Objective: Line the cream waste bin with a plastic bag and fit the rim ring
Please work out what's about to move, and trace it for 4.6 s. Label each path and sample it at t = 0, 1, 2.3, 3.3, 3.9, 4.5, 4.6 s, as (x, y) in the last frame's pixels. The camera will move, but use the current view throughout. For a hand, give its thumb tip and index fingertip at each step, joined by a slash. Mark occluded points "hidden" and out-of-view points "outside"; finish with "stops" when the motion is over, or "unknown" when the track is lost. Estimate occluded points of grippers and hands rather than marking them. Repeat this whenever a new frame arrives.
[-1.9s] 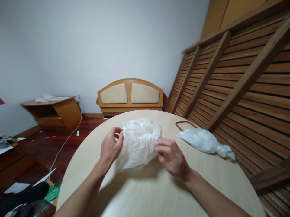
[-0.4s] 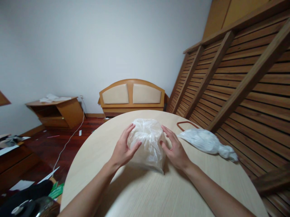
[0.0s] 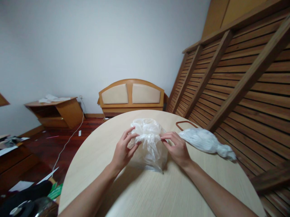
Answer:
white plastic bag: (148, 143) (164, 149) (170, 154) (170, 155) (166, 148) stops
cream waste bin: (148, 143) (163, 148) (166, 151) (167, 152) (163, 147) (165, 149) (165, 149)
left hand: (139, 141)/(140, 137) (149, 164)/(153, 161) (149, 166)/(153, 163) (148, 162)/(151, 160) (147, 155)/(147, 154) (147, 159)/(149, 158) (147, 159)/(149, 158)
right hand: (163, 139)/(161, 140) (177, 131)/(177, 131) (178, 129)/(179, 128) (178, 134)/(178, 134) (177, 136)/(175, 130) (186, 127)/(186, 126) (186, 126)/(187, 126)

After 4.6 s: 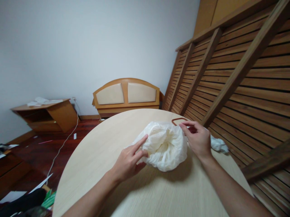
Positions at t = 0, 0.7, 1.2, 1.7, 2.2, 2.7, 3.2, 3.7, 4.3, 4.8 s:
white plastic bag: (164, 146) (154, 142) (157, 145) (149, 155) (146, 155) (149, 158) (151, 160) (140, 158) (148, 156) (142, 154)
cream waste bin: (162, 146) (153, 141) (156, 142) (147, 151) (147, 150) (148, 152) (149, 155) (139, 147) (144, 147) (140, 143)
left hand: (144, 158)/(146, 157) (141, 152)/(141, 149) (147, 162)/(146, 152) (134, 140)/(138, 134) (129, 135)/(130, 136) (136, 147)/(141, 141) (142, 150)/(143, 149) (127, 135)/(126, 136) (132, 140)/(131, 141) (127, 133)/(125, 136)
right hand: (181, 123)/(182, 123) (168, 133)/(164, 126) (167, 134)/(166, 124) (164, 139)/(158, 129) (163, 140)/(159, 134) (160, 141)/(156, 135) (160, 143)/(155, 139) (160, 142)/(158, 132) (171, 130)/(168, 131) (154, 150)/(161, 144)

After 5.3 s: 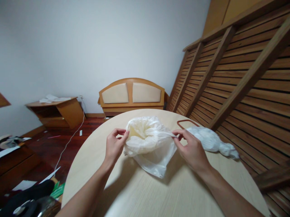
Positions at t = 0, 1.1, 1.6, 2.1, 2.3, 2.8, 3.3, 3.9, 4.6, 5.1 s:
white plastic bag: (150, 143) (148, 138) (148, 138) (162, 141) (163, 141) (159, 138) (152, 141) (149, 143) (154, 144) (153, 139)
cream waste bin: (143, 137) (142, 136) (147, 137) (159, 138) (161, 138) (158, 137) (150, 141) (150, 142) (152, 142) (153, 139)
left hand: (130, 130)/(127, 132) (130, 130)/(125, 131) (135, 134)/(131, 134) (147, 153)/(141, 141) (145, 150)/(143, 141) (147, 151)/(146, 144) (134, 134)/(129, 125) (128, 132)/(127, 130) (146, 161)/(151, 157) (143, 151)/(149, 150)
right hand: (174, 137)/(171, 135) (179, 141)/(171, 131) (162, 147)/(157, 145) (173, 135)/(172, 132) (173, 135)/(172, 133) (170, 140)/(166, 139) (169, 152)/(161, 152) (170, 153)/(162, 152) (169, 151)/(164, 150) (172, 143)/(167, 144)

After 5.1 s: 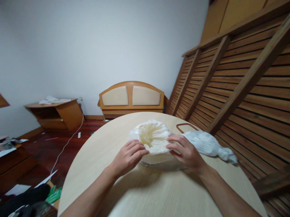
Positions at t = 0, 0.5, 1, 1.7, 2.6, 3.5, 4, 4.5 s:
white plastic bag: (153, 142) (155, 136) (152, 134) (157, 134) (154, 134) (141, 150) (150, 151) (152, 162)
cream waste bin: (153, 142) (152, 139) (150, 142) (150, 142) (151, 140) (140, 145) (148, 146) (151, 153)
left hand: (144, 154)/(149, 153) (150, 163)/(154, 163) (153, 166)/(155, 166) (152, 166)/(155, 167) (145, 154)/(150, 155) (128, 135)/(128, 139) (135, 140)/(131, 132) (150, 135)/(153, 132)
right hand: (172, 147)/(167, 148) (159, 152)/(149, 151) (156, 144)/(152, 144) (149, 148)/(147, 146) (154, 158)/(150, 160) (150, 150)/(149, 149) (160, 130)/(157, 129) (159, 132)/(155, 132)

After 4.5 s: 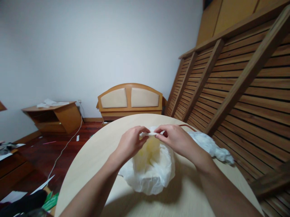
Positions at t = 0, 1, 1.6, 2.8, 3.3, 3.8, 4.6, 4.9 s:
white plastic bag: (150, 165) (148, 170) (149, 166) (163, 162) (163, 161) (160, 163) (150, 167) (147, 166)
cream waste bin: (148, 156) (147, 159) (149, 155) (156, 147) (155, 147) (156, 154) (149, 154) (149, 154)
left hand: (147, 137)/(150, 134) (146, 138)/(147, 134) (142, 134)/(143, 133) (161, 157)/(153, 162) (158, 162)/(154, 164) (152, 139)/(152, 138) (143, 132)/(145, 133) (145, 133)/(146, 132)
right hand: (156, 135)/(153, 134) (153, 137)/(149, 134) (158, 137)/(153, 133) (169, 136)/(165, 135) (168, 138)/(163, 135) (168, 136)/(164, 134) (156, 141)/(151, 140) (153, 151)/(150, 156)

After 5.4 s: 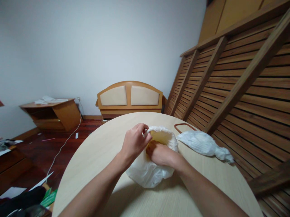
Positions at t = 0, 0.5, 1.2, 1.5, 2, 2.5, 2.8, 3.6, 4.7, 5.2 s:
white plastic bag: (150, 168) (151, 167) (149, 161) (141, 150) (138, 147) (139, 147) (143, 149) (151, 153) (149, 163) (152, 170)
cream waste bin: (150, 154) (151, 153) (150, 145) (148, 136) (142, 136) (142, 136) (144, 138) (150, 142) (152, 148) (151, 155)
left hand: (147, 133)/(149, 131) (148, 134)/(148, 134) (142, 129)/(142, 129) (136, 123)/(135, 125) (131, 120)/(129, 122) (131, 119)/(129, 122) (136, 121)/(134, 123) (140, 123)/(138, 125) (146, 131)/(145, 131) (151, 135)/(150, 136)

